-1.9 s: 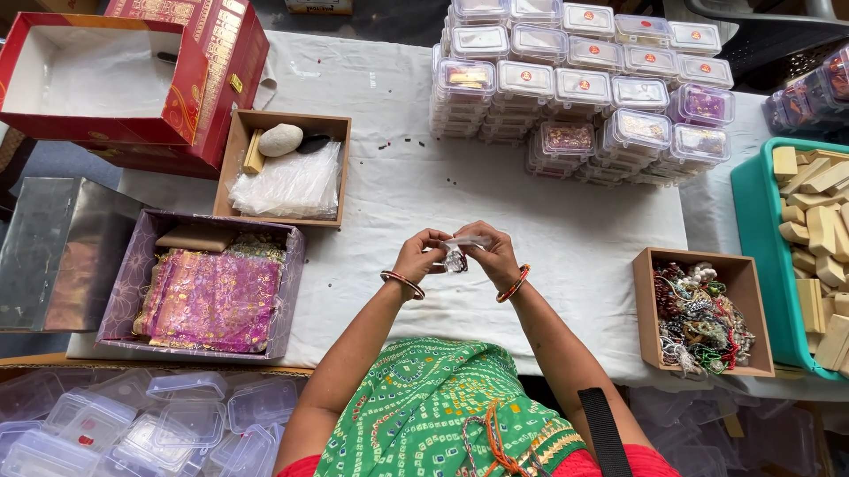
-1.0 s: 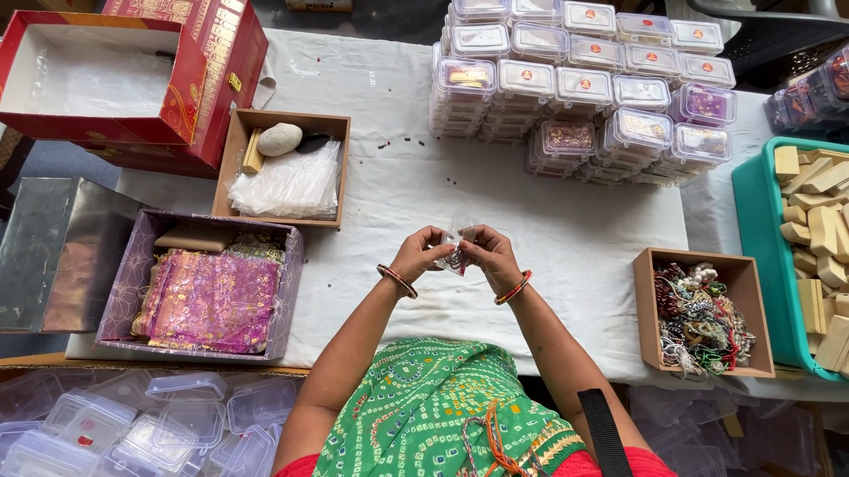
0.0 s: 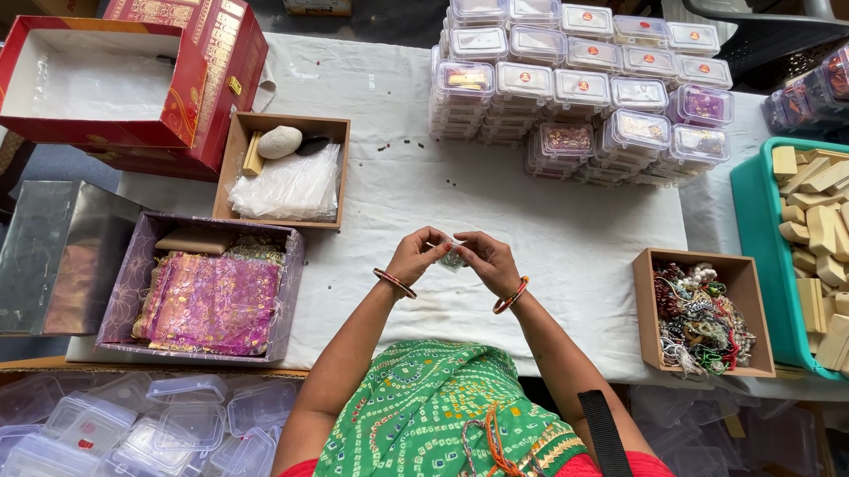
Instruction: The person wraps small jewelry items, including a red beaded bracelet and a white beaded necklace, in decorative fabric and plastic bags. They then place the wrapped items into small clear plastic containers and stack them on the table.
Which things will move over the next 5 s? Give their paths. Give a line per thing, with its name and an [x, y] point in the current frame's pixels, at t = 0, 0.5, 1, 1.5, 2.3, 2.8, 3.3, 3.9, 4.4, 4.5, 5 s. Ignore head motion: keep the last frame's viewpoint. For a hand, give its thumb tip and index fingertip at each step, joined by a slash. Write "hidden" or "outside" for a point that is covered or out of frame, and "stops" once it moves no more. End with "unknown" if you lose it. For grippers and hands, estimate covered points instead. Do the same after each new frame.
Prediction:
small clear plastic bag with beaded jewelry: [452, 254] [456, 249] [463, 260] [462, 262] [477, 261] [487, 270] [485, 269] [532, 253] [470, 283] [467, 287] hidden
pink and gold organza pouch: [215, 303] [215, 303] [215, 303] [215, 303] [215, 303] [196, 296] [284, 254] [503, 277] [472, 277] [455, 276] [464, 296]
left hand: [448, 244]/[449, 243] [448, 250]/[438, 237] [452, 262]/[443, 260] [449, 262]/[442, 263] [248, 259]/[219, 244] [254, 302]/[245, 296] [307, 252]/[317, 246] [446, 242]/[450, 247] [404, 244]/[400, 233] [367, 240]/[363, 234] [224, 249]/[208, 251]
right hand: [458, 250]/[454, 241] [466, 239]/[462, 232] [461, 248]/[458, 240] [461, 245]/[459, 242] [488, 254]/[492, 251] [496, 261]/[497, 254] [496, 261]/[497, 253] [546, 252]/[551, 250] [478, 279]/[478, 274] [477, 279]/[477, 275] [485, 276]/[486, 271]

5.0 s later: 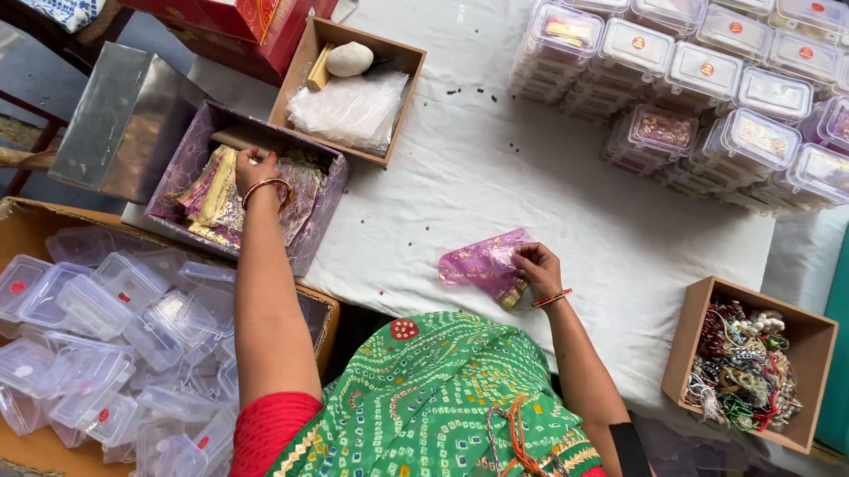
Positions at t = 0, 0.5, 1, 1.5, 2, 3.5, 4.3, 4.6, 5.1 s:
small clear plastic bag with beaded jewelry: hidden hidden hidden [502, 243] [535, 250] [517, 264] hidden hidden hidden
pink and gold organza pouch: [486, 264] [478, 264] [476, 267] [487, 247] [480, 230] [487, 229] [478, 236] [504, 225] [516, 235]
flat brown cardboard piece: [241, 139] [223, 130] [239, 176] stops
left hand: [275, 153]/[261, 151] [202, 141]/[212, 138] [221, 166]/[210, 150] [491, 273]/[496, 263] [518, 287]/[512, 265] [500, 268]/[514, 244] [499, 259]/[511, 241] [500, 257]/[511, 237] [480, 260]/[479, 254]
right hand: [517, 254]/[519, 249] [519, 257]/[522, 250] [518, 255]/[521, 249] [512, 241]/[510, 222] [545, 247]/[553, 237] [528, 267]/[527, 263] [503, 259]/[500, 251] [521, 246]/[520, 237] [509, 262]/[505, 257]

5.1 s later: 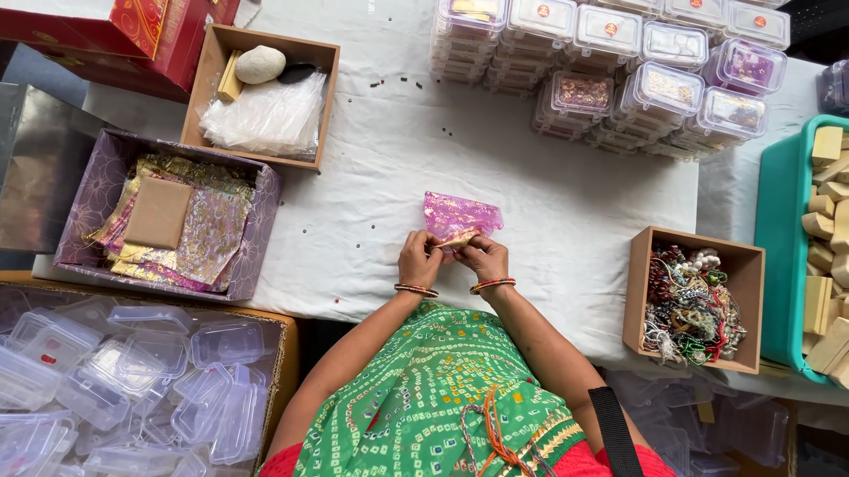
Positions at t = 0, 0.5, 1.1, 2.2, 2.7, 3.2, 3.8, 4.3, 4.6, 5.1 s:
pink and gold organza pouch: [460, 219] [466, 224] [475, 222] [482, 186] [478, 194] [477, 195] [482, 199] [497, 170] [501, 168] [510, 151]
left hand: [435, 249]/[433, 243] [450, 255]/[446, 251] [447, 239]/[454, 230] [464, 221]/[467, 212] [447, 220]/[449, 216] [434, 230]/[439, 217] [452, 251]/[467, 219] [489, 161]/[493, 155] [491, 193]/[489, 144] [459, 152]/[460, 148]
right hand: [464, 246]/[459, 241] [460, 246]/[468, 228] [479, 233]/[480, 227] [483, 216]/[494, 204] [489, 219]/[500, 196] [481, 366]/[485, 372] [491, 242]/[503, 210] [488, 180]/[507, 144] [507, 140]/[515, 130] [532, 117]/[533, 111]

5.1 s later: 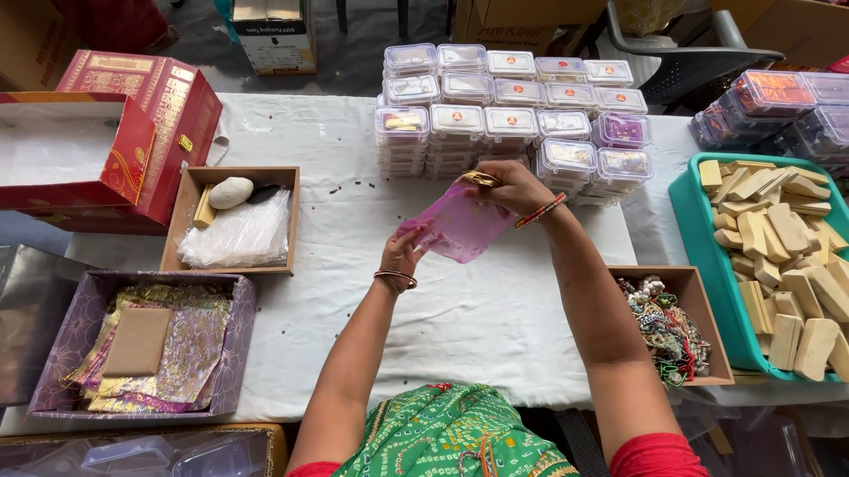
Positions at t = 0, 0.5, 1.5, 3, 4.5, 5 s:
pink and gold organza pouch: [459, 221] [456, 232] [438, 234] [420, 247] [426, 250] [432, 261]
left hand: [418, 230]/[418, 227] [428, 250]/[430, 242] [384, 223]/[389, 223] [406, 224]/[410, 220] [417, 252]/[419, 242] [426, 263]/[428, 257]
right hand: [467, 192]/[467, 187] [478, 190]/[476, 188] [488, 213]/[482, 214] [424, 277]/[409, 268] [428, 263]/[425, 249] [441, 257]/[433, 245]

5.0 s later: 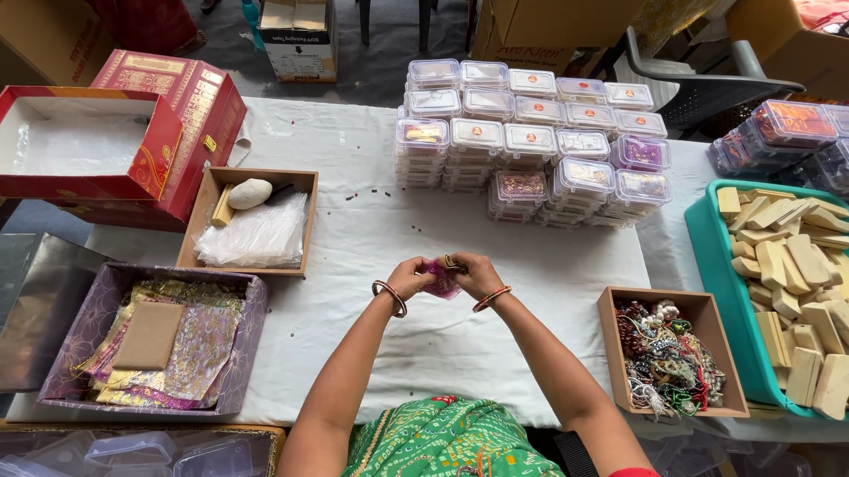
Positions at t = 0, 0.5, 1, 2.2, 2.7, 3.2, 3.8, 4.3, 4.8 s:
pink and gold organza pouch: [442, 276] [441, 286] [445, 283] [473, 277] [474, 278] [475, 277] [441, 272] [426, 256] [432, 262]
right hand: [450, 272]/[444, 260] [447, 270]/[448, 261] [446, 277]/[443, 263] [476, 270]/[477, 268] [478, 272]/[478, 268] [480, 272]/[480, 268] [448, 275]/[443, 267] [436, 264]/[434, 254] [436, 284]/[428, 271]

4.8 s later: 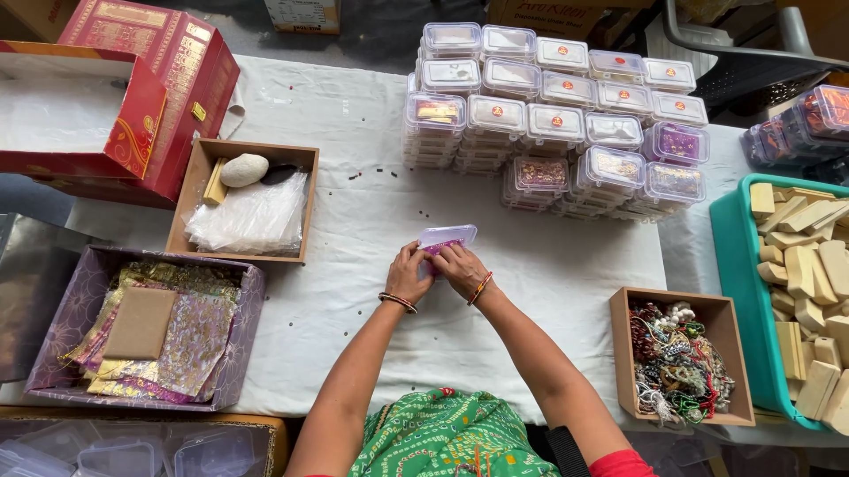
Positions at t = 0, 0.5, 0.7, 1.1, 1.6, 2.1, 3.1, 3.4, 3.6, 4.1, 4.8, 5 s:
pink and gold organza pouch: [436, 252] [442, 274] [440, 276] [443, 277] [446, 271] [444, 266] [539, 170] [539, 170] [539, 170] [521, 176] [468, 232] [467, 234]
small clear plastic container with lid: [444, 252] [447, 266] [448, 267] [446, 270] [446, 271] [443, 266] [539, 172] [539, 172] [539, 172] [522, 177] [467, 234] [466, 236]
left hand: [429, 276]/[429, 257] [440, 296]/[431, 259] [438, 292]/[432, 253] [437, 292]/[429, 253] [433, 292]/[437, 253] [432, 272]/[435, 252] [418, 299]/[396, 258] [414, 299]/[394, 257] [415, 295]/[394, 253] [425, 274]/[410, 234] [461, 238]/[457, 208] [459, 239]/[455, 211]
right hand: [438, 270]/[431, 256] [451, 263]/[449, 259] [448, 272]/[445, 269] [449, 273]/[459, 251] [450, 299]/[450, 276] [459, 272]/[455, 250] [572, 214]/[578, 182] [556, 212]/[577, 175] [536, 198]/[562, 142] [537, 188]/[533, 174] [491, 235]/[486, 210] [484, 239]/[478, 211]

